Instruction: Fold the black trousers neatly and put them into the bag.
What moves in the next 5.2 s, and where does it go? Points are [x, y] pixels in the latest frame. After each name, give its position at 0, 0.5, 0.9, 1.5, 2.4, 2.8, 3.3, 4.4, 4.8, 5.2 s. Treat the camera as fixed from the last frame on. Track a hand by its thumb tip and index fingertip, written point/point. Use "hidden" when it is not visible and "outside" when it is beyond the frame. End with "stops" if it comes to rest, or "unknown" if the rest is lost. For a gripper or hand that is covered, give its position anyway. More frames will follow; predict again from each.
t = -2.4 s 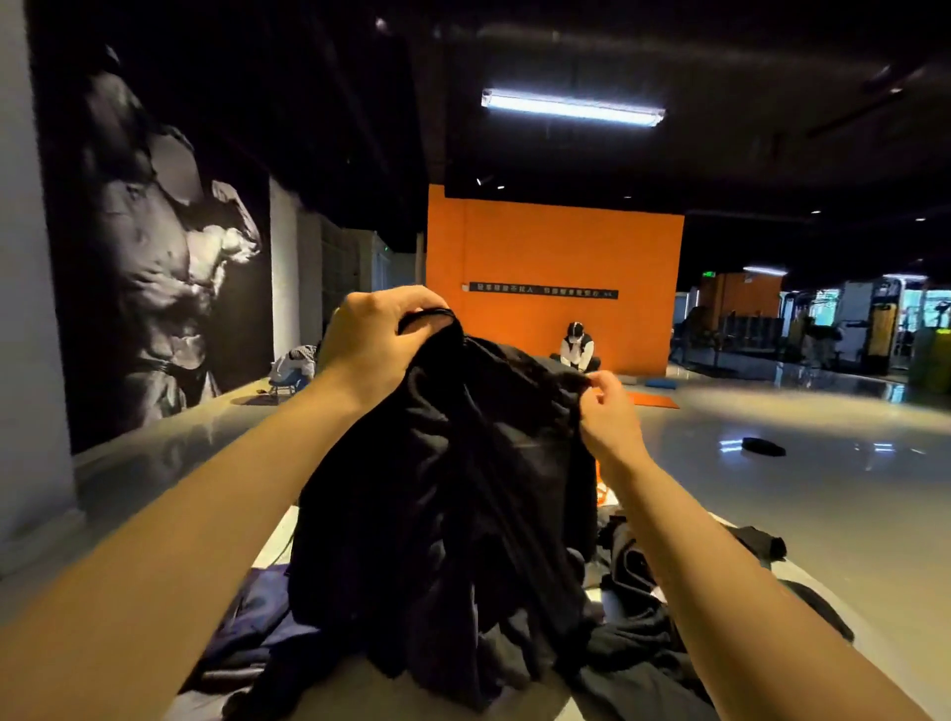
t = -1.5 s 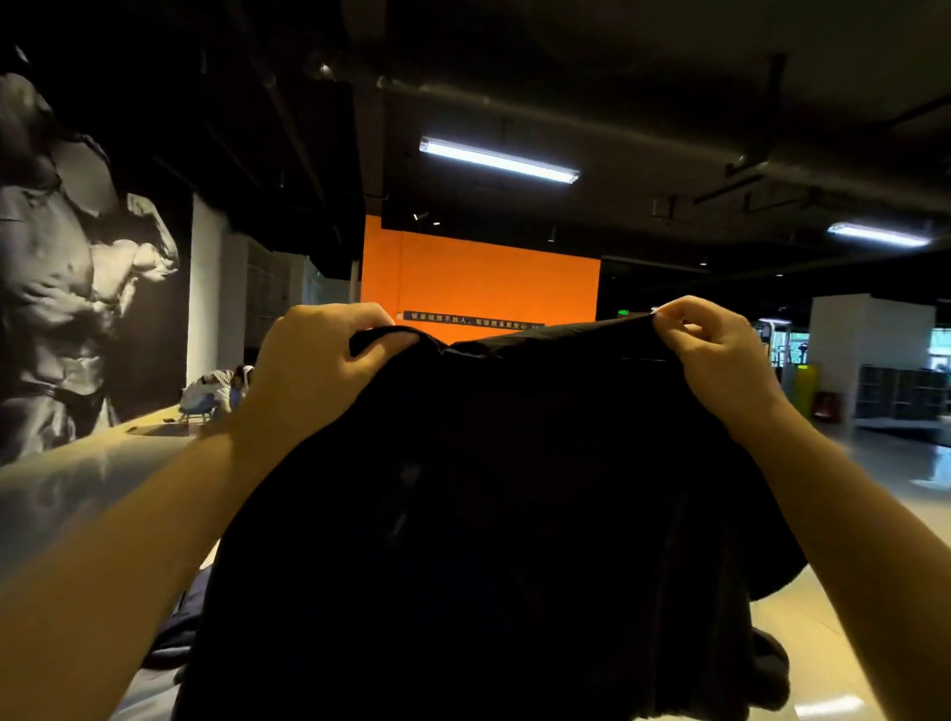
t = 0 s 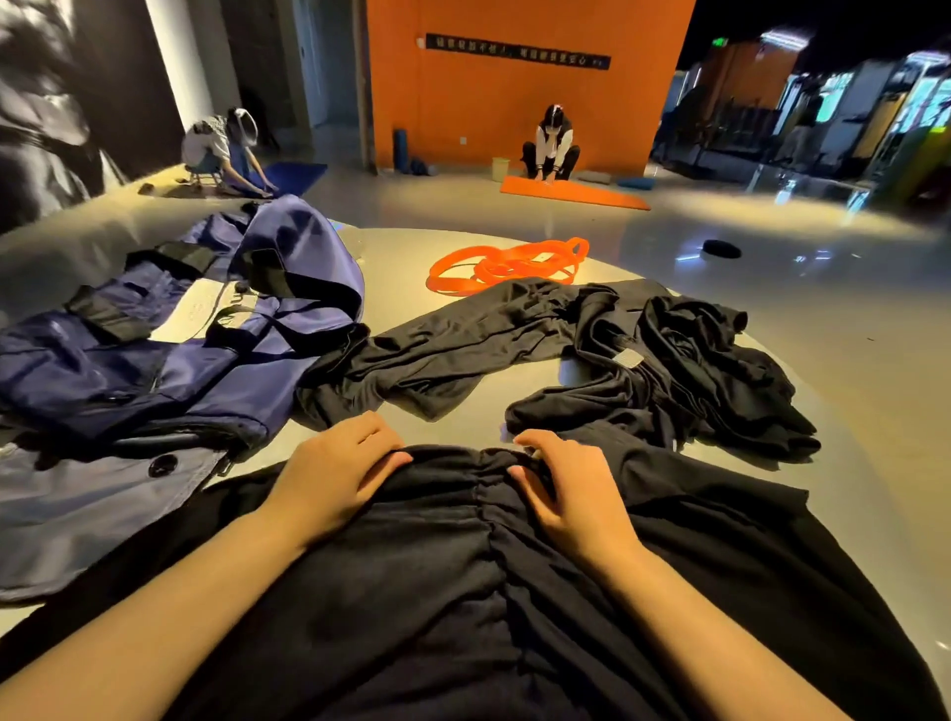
black shorts with reflective stripes: [483, 595] [508, 611] [516, 613] [544, 670] [610, 720] [572, 706] [436, 657] [473, 645] [416, 689] [425, 693]
left hand: [412, 446]/[400, 452] [495, 458]/[488, 413] [549, 499]/[549, 452] [614, 546]/[620, 530] [684, 624]/[690, 577] [578, 530]/[600, 484] [414, 565]/[412, 545] [437, 451]/[456, 440] [395, 531]/[388, 519] [483, 587]/[449, 526]
right hand: [507, 464]/[508, 444] [613, 473]/[612, 445] [785, 586]/[786, 560] [627, 571]/[605, 502] [770, 615]/[758, 612] [762, 409]/[743, 416] [560, 453]/[551, 431] [594, 315]/[586, 336] [506, 517]/[482, 488] [506, 460]/[506, 459]

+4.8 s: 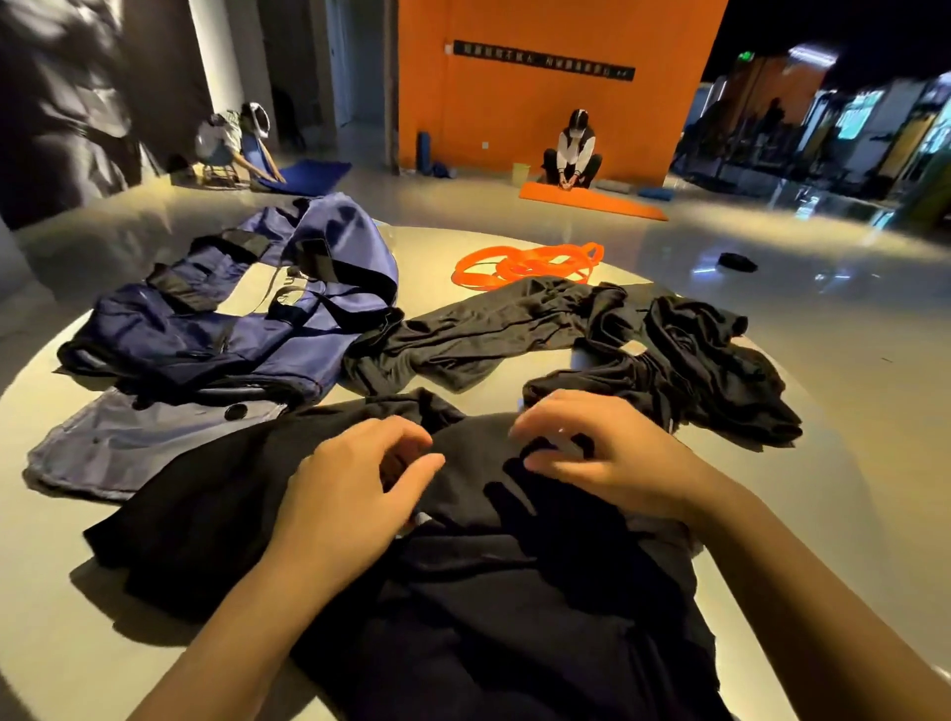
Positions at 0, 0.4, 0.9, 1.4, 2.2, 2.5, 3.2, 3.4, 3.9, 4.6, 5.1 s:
black shorts with reflective stripes: [453, 572] [459, 578] [522, 483] [454, 538] [464, 515] [439, 558] [455, 553] [443, 477] [464, 264] [517, 236] [446, 216]
left hand: [441, 454]/[435, 446] [508, 494]/[480, 459] [471, 301]/[487, 303] [383, 432]/[378, 420] [428, 354]/[440, 347] [389, 444]/[388, 402] [486, 413]/[505, 401] [500, 303]/[520, 272] outside outside outside
right hand: [526, 454]/[507, 432] [527, 412]/[527, 412] [646, 159]/[651, 171] [523, 364]/[525, 355] [498, 315]/[498, 316] [462, 406]/[458, 386] [547, 390]/[542, 389] [535, 347]/[543, 321] [544, 183]/[549, 177] [618, 40]/[631, 13] [570, 99]/[589, 64]

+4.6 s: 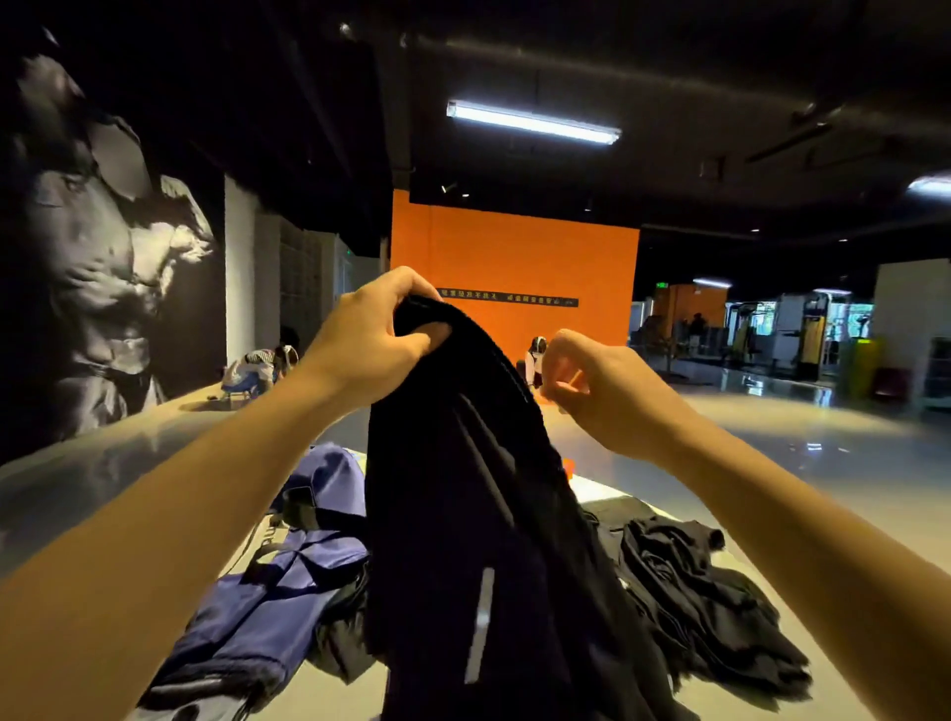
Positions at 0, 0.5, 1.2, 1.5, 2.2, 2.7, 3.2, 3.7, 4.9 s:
black shorts with reflective stripes: [475, 535] [416, 526] [432, 530] [417, 555] [404, 565] [429, 571] [452, 560] [522, 474] [573, 533]
left hand: [442, 323]/[444, 306] [432, 287]/[422, 275] [397, 282]/[385, 269] [357, 313]/[345, 297] [389, 312]/[380, 297] [419, 309]/[407, 295] [356, 340]/[358, 311] [378, 354]/[391, 315] [354, 229]/[360, 206]
right hand: [534, 388]/[540, 373] [501, 447]/[512, 425] [546, 450]/[549, 452] [596, 438]/[605, 435] [539, 494]/[539, 494] [554, 568]/[552, 548] [626, 416]/[625, 402] [666, 299]/[677, 275] [803, 199]/[818, 193]

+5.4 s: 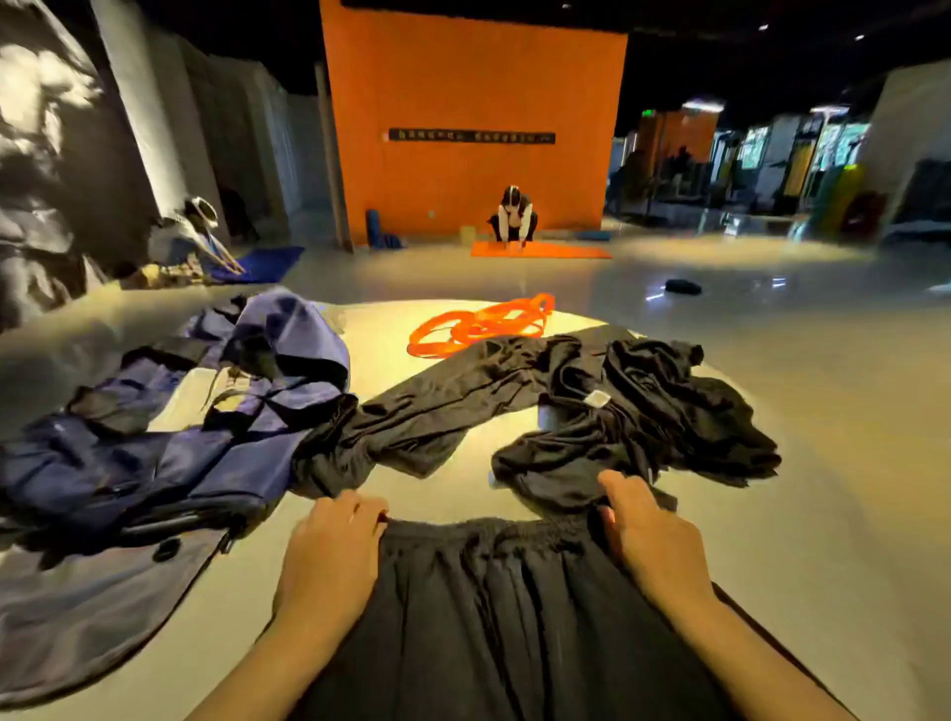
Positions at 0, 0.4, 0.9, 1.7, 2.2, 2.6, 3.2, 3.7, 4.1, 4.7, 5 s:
black shorts with reflective stripes: [498, 632] [497, 579] [484, 566] [513, 629] [517, 608] [576, 635] [521, 606] [512, 617] [516, 619] [511, 617] [509, 616]
left hand: [379, 527]/[385, 528] [398, 446]/[393, 439] [397, 416]/[394, 407] [430, 647]/[445, 586] outside [595, 621]/[605, 599] [529, 618]/[520, 566] [504, 625]/[500, 556] [503, 624]/[500, 556] [498, 631]/[496, 571] [501, 627]/[491, 575]
right hand: [595, 501]/[597, 465] [584, 448]/[585, 425] [565, 408]/[569, 402] [697, 600]/[680, 544] [747, 599]/[728, 574] [781, 635]/[735, 613] [634, 626]/[615, 605] [780, 647]/[763, 621] outside/[622, 684] outside/[706, 656] outside

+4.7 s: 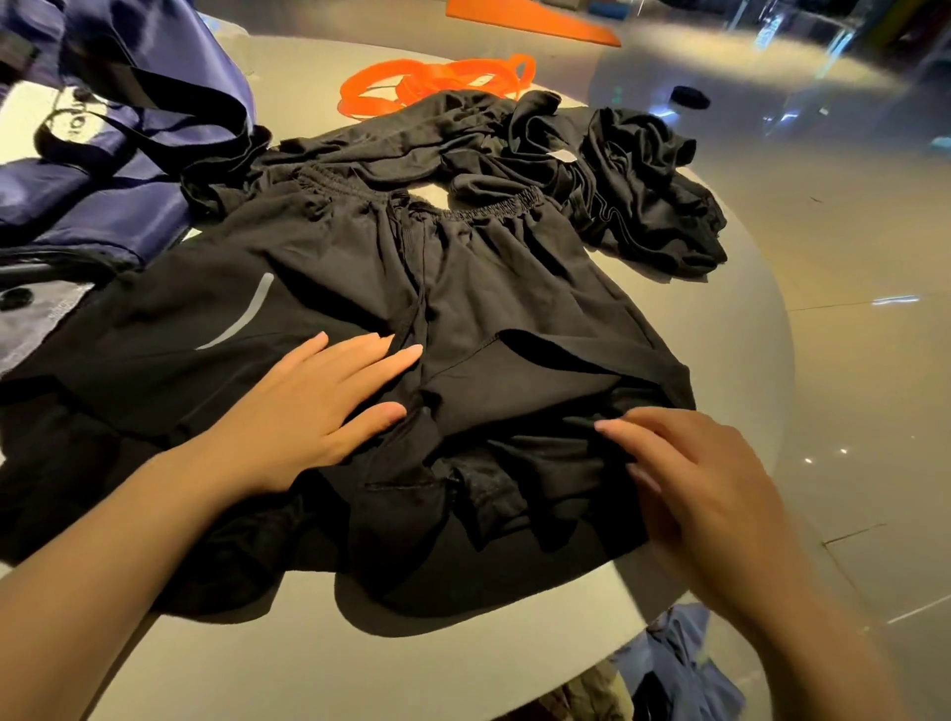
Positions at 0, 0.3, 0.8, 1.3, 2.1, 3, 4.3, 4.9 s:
black shorts with reflective stripes: [419, 387] [415, 385] [408, 391] [376, 407] [368, 418] [330, 425] [349, 440] [341, 453]
left hand: [401, 396]/[412, 347] [404, 394]/[407, 352] [396, 394]/[407, 323] [332, 575]/[366, 466] [269, 452]/[291, 448] outside outside [218, 540]/[272, 426]
right hand: [620, 484]/[604, 428] [502, 509]/[494, 487] [424, 609]/[423, 562] [325, 551]/[366, 460] [500, 569]/[501, 516] [278, 625]/[308, 515] [387, 605]/[377, 496] [429, 588]/[435, 453]

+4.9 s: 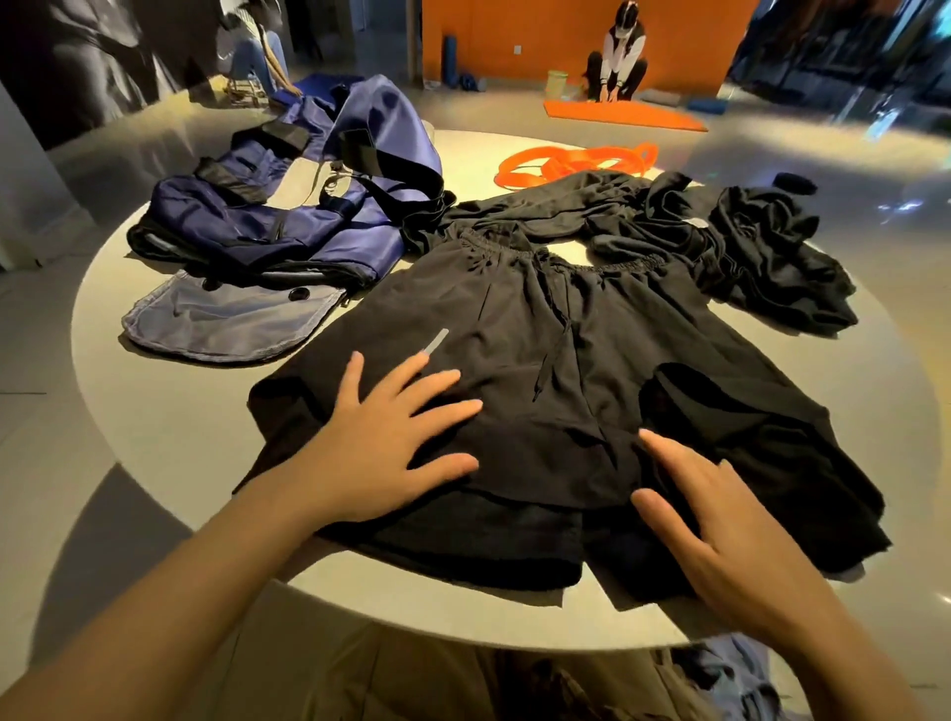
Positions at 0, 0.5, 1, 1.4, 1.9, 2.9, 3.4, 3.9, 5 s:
black shorts with reflective stripes: [557, 409] [589, 397] [590, 398] [579, 397] [577, 398] [600, 408] [589, 408] [575, 407] [539, 410]
left hand: [472, 454]/[482, 395] [539, 421]/[533, 381] [572, 428]/[592, 404] [752, 489]/[731, 418] [690, 458]/[704, 429] [687, 528]/[644, 429] [630, 533]/[663, 481] [608, 526]/[650, 466] [698, 558]/[703, 522]
right hand: [646, 496]/[624, 422] [730, 471]/[698, 428] [683, 523]/[684, 500] [669, 576]/[657, 548] [671, 560]/[656, 530] [830, 541]/[816, 505] [838, 519]/[836, 480] [895, 538]/[902, 500] [890, 452]/[875, 430]

